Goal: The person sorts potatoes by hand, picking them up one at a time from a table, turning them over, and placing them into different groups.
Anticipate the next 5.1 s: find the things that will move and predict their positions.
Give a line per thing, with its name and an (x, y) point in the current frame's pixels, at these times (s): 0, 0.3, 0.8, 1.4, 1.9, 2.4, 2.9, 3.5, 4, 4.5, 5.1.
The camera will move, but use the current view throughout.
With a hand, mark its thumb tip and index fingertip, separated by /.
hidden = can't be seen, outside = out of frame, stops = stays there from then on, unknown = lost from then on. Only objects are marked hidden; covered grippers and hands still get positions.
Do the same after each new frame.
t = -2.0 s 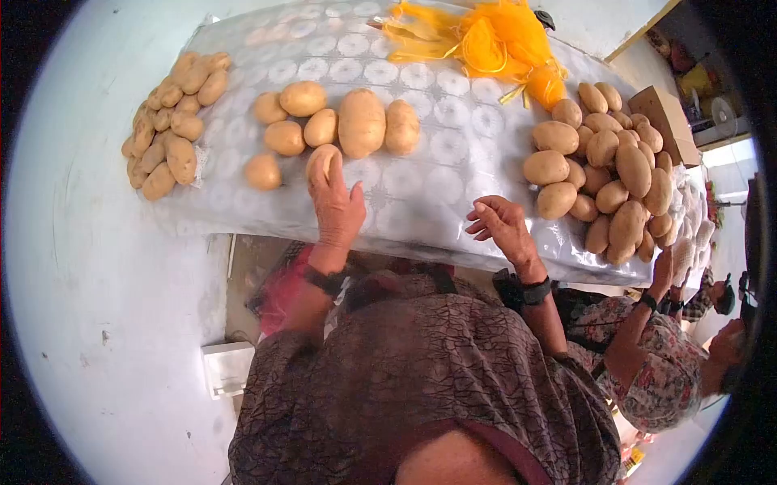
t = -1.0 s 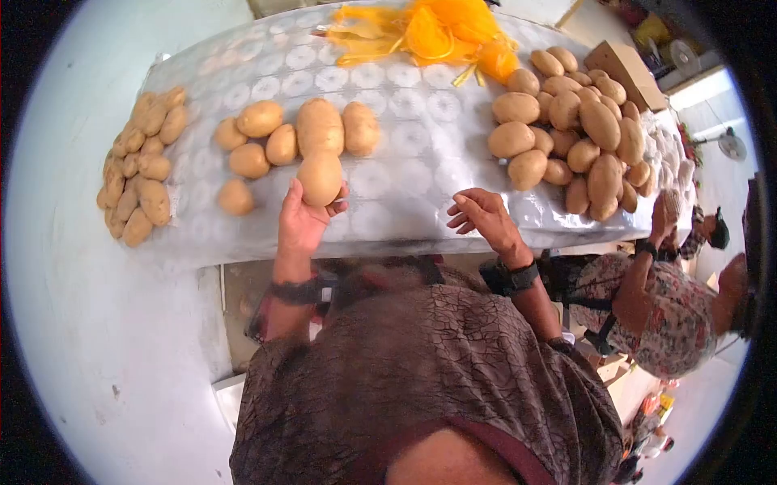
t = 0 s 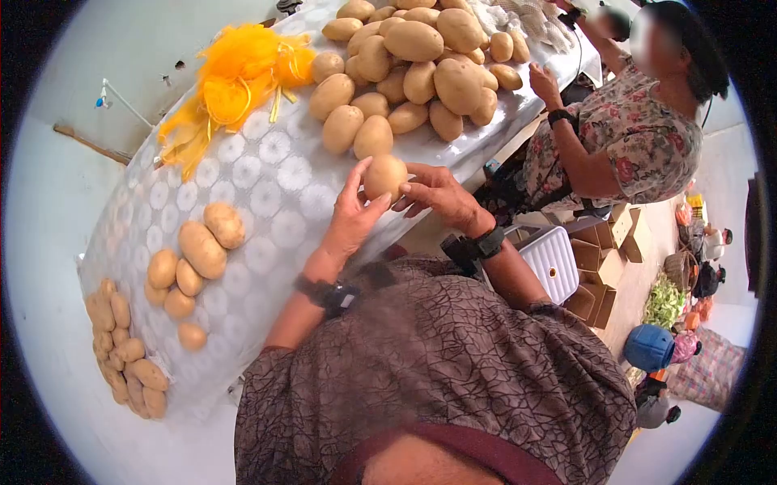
rounded tan potato: (385, 177) (406, 163) (408, 153) stops
egg-shaped tan potato: (192, 335) (192, 335) (192, 335) (192, 335) (192, 335) (192, 336) (191, 332) (225, 306) (273, 235) (346, 198) (399, 193)
left hand: (388, 195)/(372, 159) (408, 181)/(393, 147) (418, 178)/(404, 146) (410, 182)/(399, 156) (326, 223)/(317, 202) (200, 333)/(176, 342) (199, 326)/(176, 329) (198, 332)/(212, 297) (220, 258)/(270, 217) (353, 227)/(326, 169) (408, 220)/(381, 165)
right hand: (403, 185)/(391, 173) (423, 163)/(410, 152) (422, 152)/(416, 141) (432, 148)/(434, 141) (394, 152)/(392, 150) (337, 203)/(339, 196) (335, 229)/(342, 220) (379, 196)/(377, 196) (407, 183)/(403, 184) (418, 187)/(399, 166) (424, 199)/(409, 193)

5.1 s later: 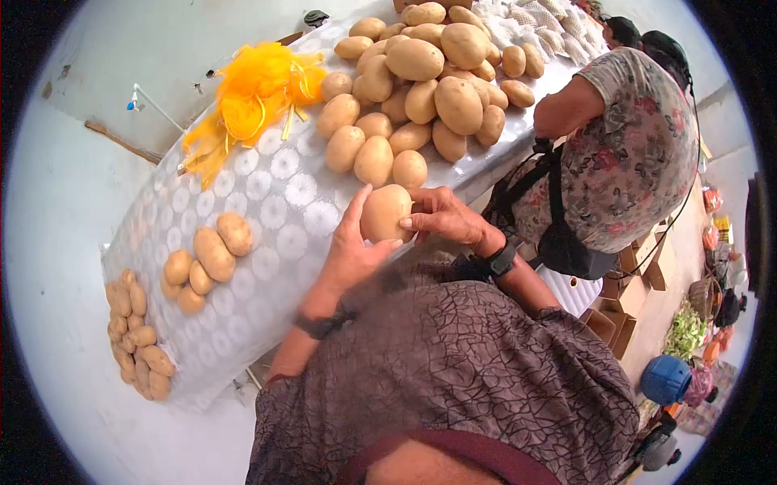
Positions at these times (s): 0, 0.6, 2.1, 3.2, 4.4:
egg-shaped tan potato: (386, 215) (393, 153) (390, 122) stops
plump oval tan potato: (191, 299) (191, 299) (191, 299) (190, 297) (235, 263)
left hand: (393, 241)/(368, 187) (398, 178)/(375, 126) (263, 248)/(240, 231) (205, 295)/(179, 284) (210, 265)/(236, 232)
right hand: (402, 222)/(392, 215) (407, 158)/(400, 154) (351, 187)/(354, 191) (345, 234)/(350, 233) (331, 232)/(336, 230)

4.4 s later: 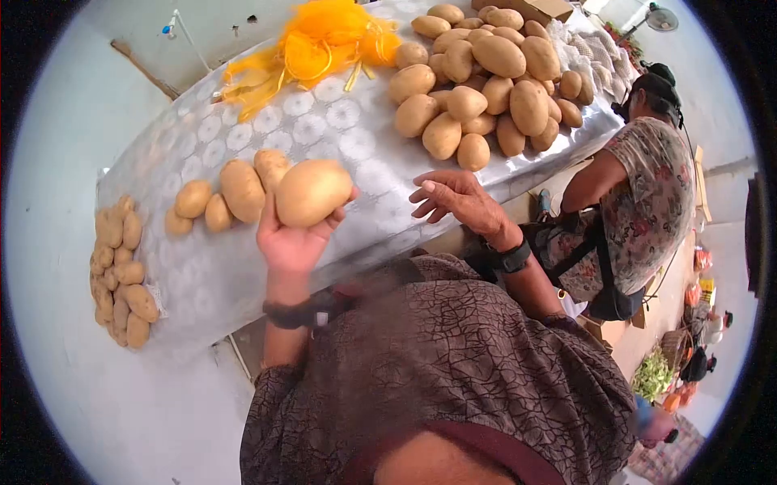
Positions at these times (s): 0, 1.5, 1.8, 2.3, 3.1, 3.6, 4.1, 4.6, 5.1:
plump oval tan potato: (313, 192) (437, 103) (436, 79) stops
small oval tan potato: (218, 212) (218, 212) (218, 212) (218, 212) (218, 212) (218, 211) (217, 221) (220, 235) (224, 246)
left hand: (270, 190)/(310, 161) (437, 117)/(429, 81) (440, 85)/(425, 58) (438, 107)/(424, 69) (250, 221)/(226, 201) (235, 224)/(209, 202) (229, 224)/(208, 210) (231, 238)/(206, 229) (221, 247)/(208, 240)
right hand: (425, 184)/(415, 187) (466, 117)/(456, 99) (475, 103)/(459, 96) (474, 132)/(460, 131) (387, 187)/(383, 188) (393, 196)/(390, 195) (408, 196)/(404, 195) (412, 193)/(406, 194) (402, 200)/(401, 200)

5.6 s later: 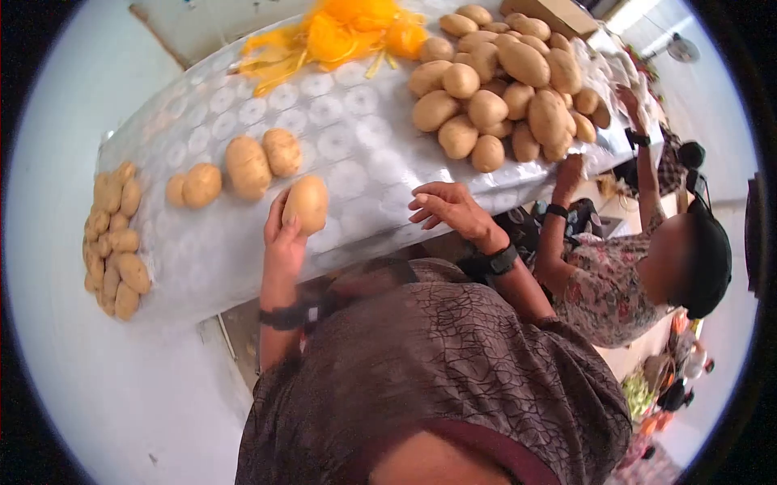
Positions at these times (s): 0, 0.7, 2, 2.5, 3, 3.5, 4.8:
small oval tan potato: (306, 205) (421, 197) (439, 186) (440, 215) (457, 252) (477, 312) (478, 295)
left hand: (292, 214)/(293, 186) (426, 201)/(423, 173) (450, 195)/(434, 164) (452, 232)/(436, 197) (473, 274)/(456, 241) (486, 338)/(469, 314) (476, 317)/(470, 288)
right hand: (421, 195)/(416, 195) (446, 206)/(429, 197) (460, 190)/(441, 178) (464, 219)/(442, 208) (484, 263)/(465, 245) (502, 333)/(488, 298) (496, 313)/(489, 287)

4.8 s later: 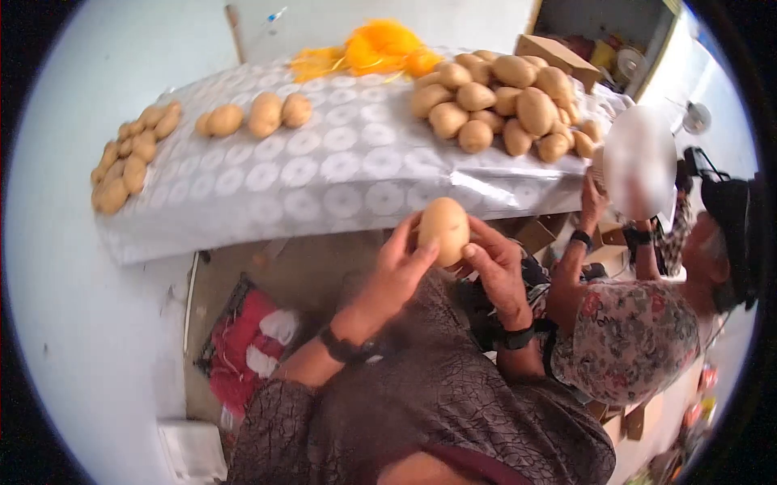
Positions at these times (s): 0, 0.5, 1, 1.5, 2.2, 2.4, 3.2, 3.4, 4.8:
small oval tan potato: (443, 232) (413, 236) (385, 241) (374, 252) (400, 223) (421, 212) (497, 181) (504, 162) (503, 145)
left hand: (433, 241)/(431, 215) (408, 251)/(391, 215) (382, 257)/(358, 222) (377, 272)/(352, 236) (396, 240)/(382, 205) (412, 229)/(399, 194) (474, 212)/(481, 180) (466, 216)/(473, 192) (358, 181)/(355, 163)
right hand: (464, 247)/(458, 219) (431, 249)/(431, 218) (394, 258)/(400, 222) (387, 270)/(386, 237) (412, 241)/(409, 210) (426, 228)/(426, 197) (503, 184)/(496, 173) (507, 163)/(504, 155) (493, 172)/(507, 165)

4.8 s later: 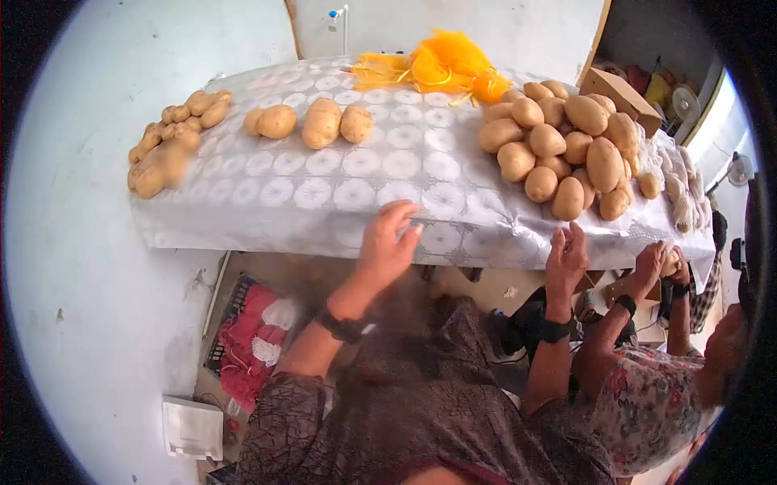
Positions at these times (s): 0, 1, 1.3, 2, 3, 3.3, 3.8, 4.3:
oblong speckled tan potato: (356, 124) (355, 123) (352, 123) (358, 132) (422, 242) (452, 278) (475, 270) (452, 256)
left hand: (418, 226)/(417, 206) (367, 133)/(364, 111) (364, 132)/(363, 111) (368, 139)/(367, 119) (401, 269)/(409, 210) (443, 314)/(442, 263) (468, 309)/(471, 261) (417, 262)/(451, 247)
right hand: (557, 230)/(571, 223) (490, 252)/(495, 242) (493, 254)/(498, 244) (479, 265)/(483, 256) (472, 279)/(474, 250) (464, 308)/(450, 272) (487, 293)/(473, 265) (507, 276)/(506, 243)

